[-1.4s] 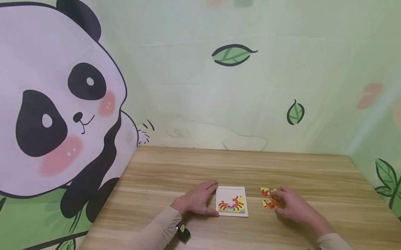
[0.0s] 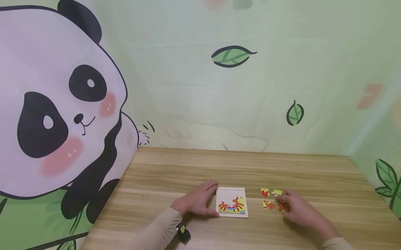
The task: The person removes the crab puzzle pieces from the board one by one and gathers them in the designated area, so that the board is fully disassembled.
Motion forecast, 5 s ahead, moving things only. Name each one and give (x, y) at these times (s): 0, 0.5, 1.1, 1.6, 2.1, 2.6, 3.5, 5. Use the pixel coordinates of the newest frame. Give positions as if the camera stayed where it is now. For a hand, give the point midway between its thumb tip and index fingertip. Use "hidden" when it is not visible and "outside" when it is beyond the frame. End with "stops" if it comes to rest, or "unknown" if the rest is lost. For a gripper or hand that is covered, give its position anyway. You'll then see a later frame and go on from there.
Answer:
right hand: (271, 201) (271, 202) (270, 202) (270, 202) (268, 200) (261, 196) (248, 192) (233, 195)

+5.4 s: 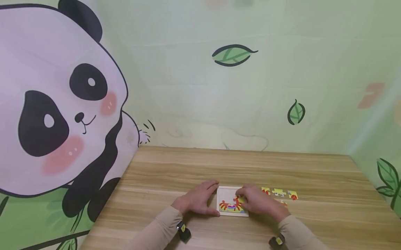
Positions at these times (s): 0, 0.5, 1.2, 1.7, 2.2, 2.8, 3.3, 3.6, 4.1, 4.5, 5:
yellow and orange crab arm puzzle piece: (239, 199) (239, 199) (241, 197) (243, 194) (253, 192) (267, 192) (276, 194) (279, 196) (285, 199) (289, 202) (293, 205)
right hand: (234, 194) (233, 194) (233, 193) (235, 190) (243, 189) (256, 187) (264, 189) (268, 191) (274, 195) (277, 198) (281, 199)

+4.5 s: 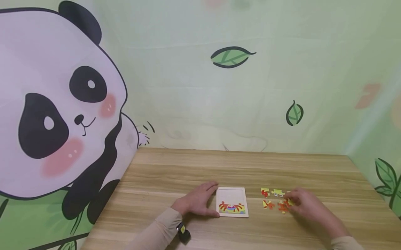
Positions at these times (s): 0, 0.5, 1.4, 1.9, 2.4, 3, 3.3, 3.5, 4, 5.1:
yellow and orange crab arm puzzle piece: (289, 203) (293, 206) (295, 208) stops
right hand: (276, 198) (280, 200) (283, 203) (283, 203) (280, 200) (265, 192) (258, 192) (253, 192) (241, 192) (221, 199)

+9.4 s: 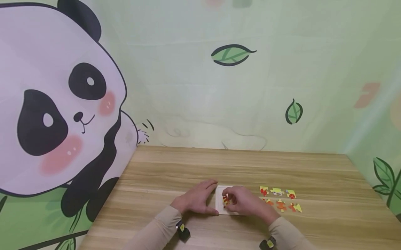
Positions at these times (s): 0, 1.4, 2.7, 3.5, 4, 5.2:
striped crab legs corner puzzle piece: (227, 200) (249, 198) (264, 202) (268, 211) (270, 215) (271, 217)
right hand: (220, 196) (240, 193) (255, 197) (259, 205) (260, 208) (262, 211)

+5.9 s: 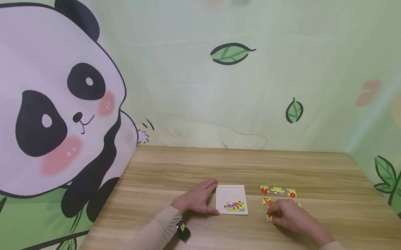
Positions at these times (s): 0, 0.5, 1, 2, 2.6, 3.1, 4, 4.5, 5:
right hand: (262, 212) (262, 211) (261, 210) (245, 199) (235, 198) (230, 198) (226, 198) stops

